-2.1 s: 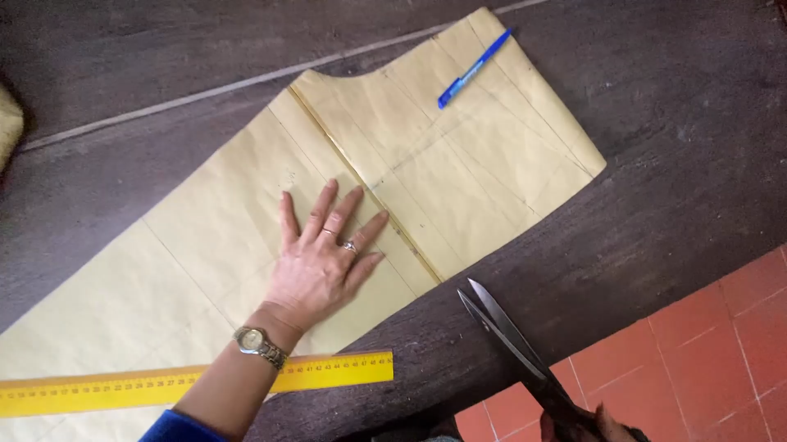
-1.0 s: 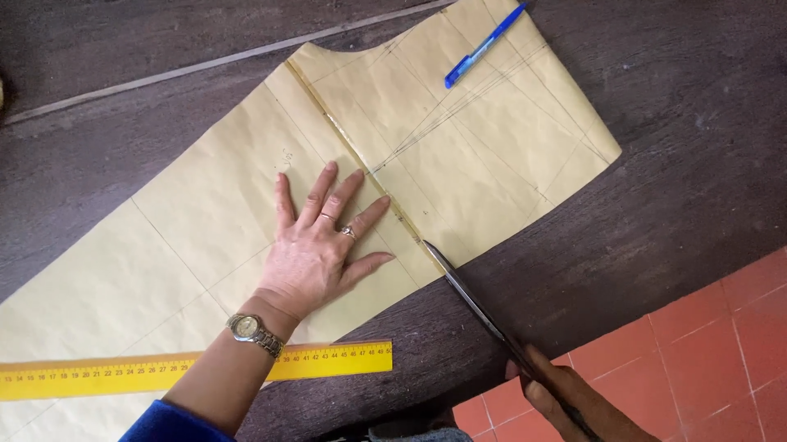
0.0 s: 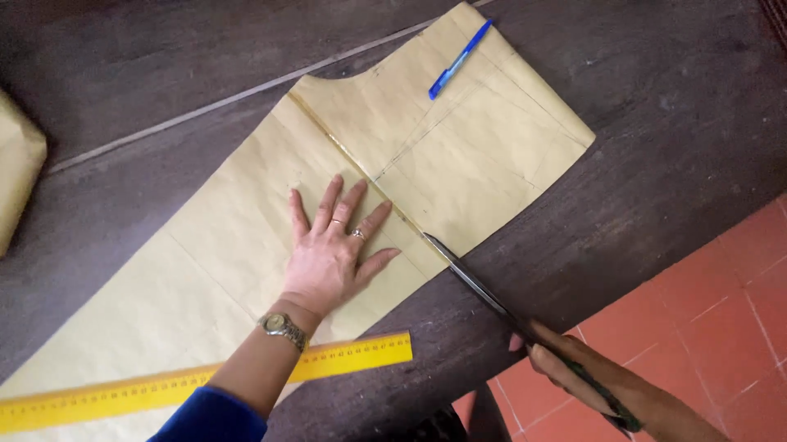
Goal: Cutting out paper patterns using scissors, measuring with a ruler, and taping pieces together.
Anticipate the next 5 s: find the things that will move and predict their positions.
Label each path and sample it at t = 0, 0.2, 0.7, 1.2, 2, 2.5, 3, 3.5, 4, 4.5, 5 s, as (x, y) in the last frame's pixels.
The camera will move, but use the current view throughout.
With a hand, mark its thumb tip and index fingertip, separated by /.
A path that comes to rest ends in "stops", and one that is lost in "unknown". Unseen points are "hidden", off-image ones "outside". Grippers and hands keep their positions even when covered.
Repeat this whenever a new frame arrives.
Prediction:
large tailor's scissors with green handles: (526, 331) (525, 332) (529, 330) (527, 336) (523, 336) (522, 334) (523, 332) (517, 326) (511, 323) (511, 324) (500, 310)
right hand: (557, 365)/(522, 317) (543, 352)/(530, 315) (541, 343)/(512, 348) (541, 382)/(520, 329) (524, 350)/(506, 355) (531, 364)/(511, 323) (533, 362)/(510, 324) (545, 360)/(504, 327) (520, 350)/(505, 306) (517, 348)/(504, 303) (515, 358)/(493, 303)

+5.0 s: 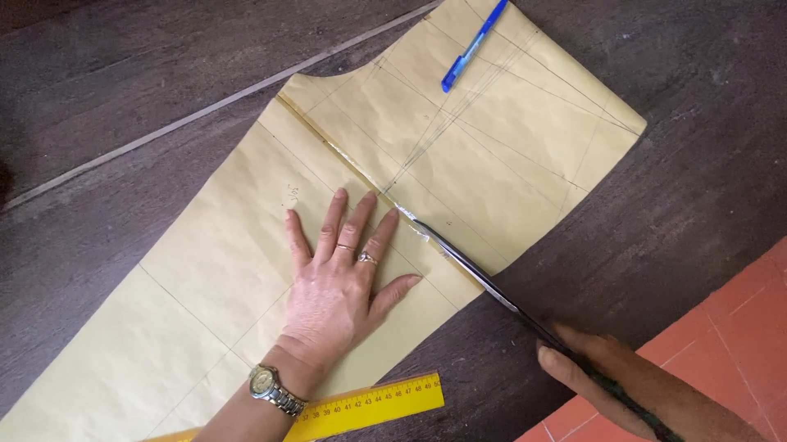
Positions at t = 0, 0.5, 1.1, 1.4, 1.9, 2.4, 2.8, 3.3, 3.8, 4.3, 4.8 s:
large tailor's scissors with green handles: (548, 336) (548, 335) (580, 338) (557, 323) (558, 327) (521, 314) (517, 313) (517, 314) (499, 298) stops
left hand: (418, 278)/(394, 211) (419, 277)/(395, 210) (414, 272)/(378, 204) (421, 282)/(393, 217) (448, 325)/(440, 258) (445, 324)/(425, 253) (358, 221)/(347, 171) stops
right hand: (577, 402)/(537, 327) (571, 437)/(544, 334) outside/(562, 329) (602, 441)/(558, 334) (604, 411)/(567, 330) (559, 398)/(533, 316) (530, 326)/(519, 357) (529, 338)/(517, 359) (516, 317)/(500, 323) (527, 339)/(518, 298) (504, 323)/(487, 292)

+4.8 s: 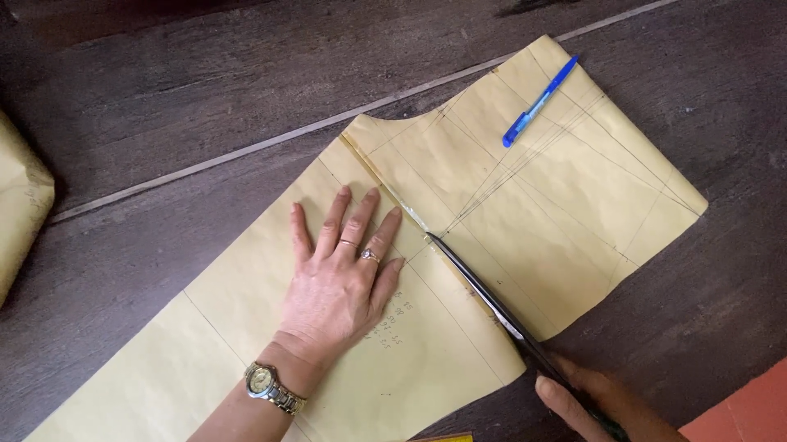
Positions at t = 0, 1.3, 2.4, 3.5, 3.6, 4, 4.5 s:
large tailor's scissors with green handles: (531, 351) (511, 328) (490, 310) (475, 295) (474, 293) (467, 286) (459, 273)
left hand: (401, 261)/(397, 213) (398, 263)/(383, 206) (363, 223)/(357, 170) (359, 218)/(348, 165) stops
right hand: (542, 383)/(520, 344) (547, 421)/(517, 342) (500, 346)/(491, 299) (531, 400)/(491, 319) (478, 314)/(465, 282) (464, 304)/(443, 278) (458, 291)/(455, 261)

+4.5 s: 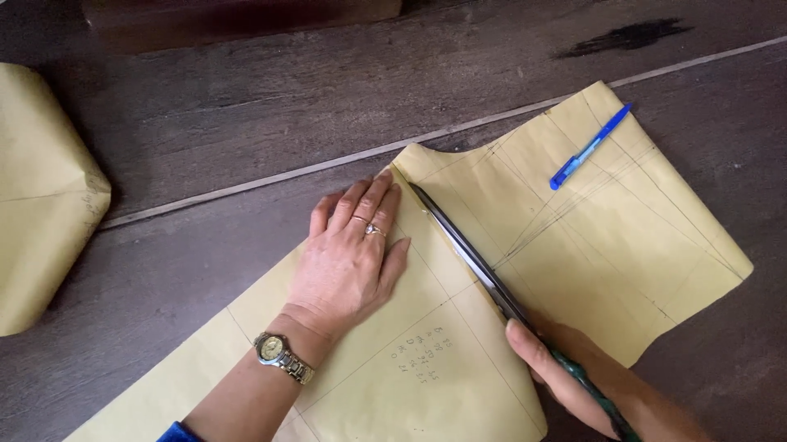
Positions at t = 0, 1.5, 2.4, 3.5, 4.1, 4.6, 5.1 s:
large tailor's scissors with green handles: (514, 313) (494, 291) (785, 262) (760, 187) stops
long paper trouser-leg pattern piece: (317, 371) (317, 371) (317, 371) (317, 371) (317, 371) (291, 441) (308, 433)
left hand: (408, 241)/(397, 187) (406, 239)/(395, 185) (433, 265)/(406, 197) (515, 338)/(464, 276) (515, 348)/(465, 284) (507, 343)/(493, 304) (504, 343)/(492, 307)
right hand: (505, 328)/(495, 293) (477, 294)/(466, 318) (756, 287)/outside (641, 278)/(636, 219) (530, 339)/(508, 273) stops

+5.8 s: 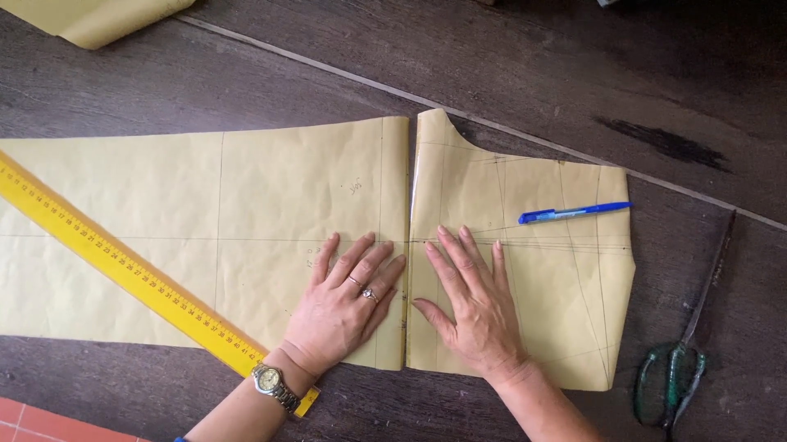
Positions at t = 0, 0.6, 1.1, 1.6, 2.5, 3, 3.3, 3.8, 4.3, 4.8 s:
left hand: (395, 289)/(405, 258) (407, 304)/(417, 263) (408, 302)/(422, 266) (408, 303)/(421, 266) (413, 314)/(418, 269) (408, 310)/(419, 268) (408, 311)/(418, 262) (412, 314)/(411, 258) stops
right hand: (413, 301)/(428, 245) (410, 301)/(429, 243) (413, 300)/(430, 244) (483, 304)/(508, 254) (510, 296)/(534, 250) (403, 322)/(420, 253) (399, 327)/(421, 253) (400, 325)/(419, 253) stops

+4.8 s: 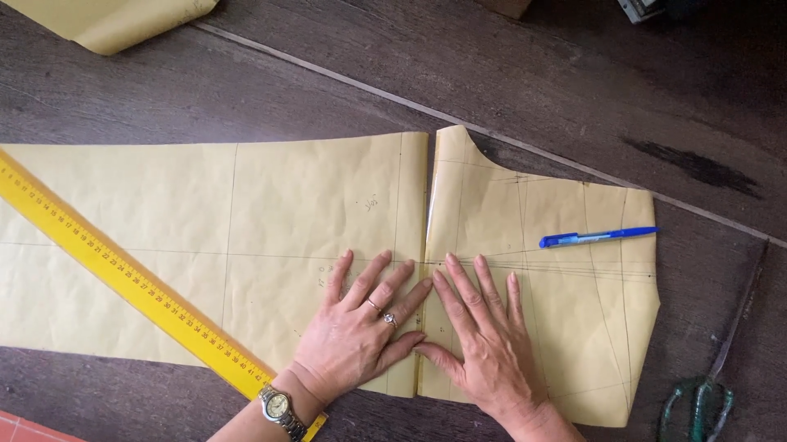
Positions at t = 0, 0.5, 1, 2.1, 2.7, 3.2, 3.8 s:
yellow ruler: (138, 285) (138, 285) (138, 285) outside (343, 208) stops
blue ballpoint pen: (598, 236) (598, 236) (598, 236) (598, 236) (611, 260) (604, 273) (604, 273)
right hand: (414, 347)/(435, 274) (414, 346)/(435, 274) (430, 280)/(427, 227) (9, 130)/outside (405, 201)/(393, 188) (449, 255)/(456, 219) (409, 207)/(423, 162)

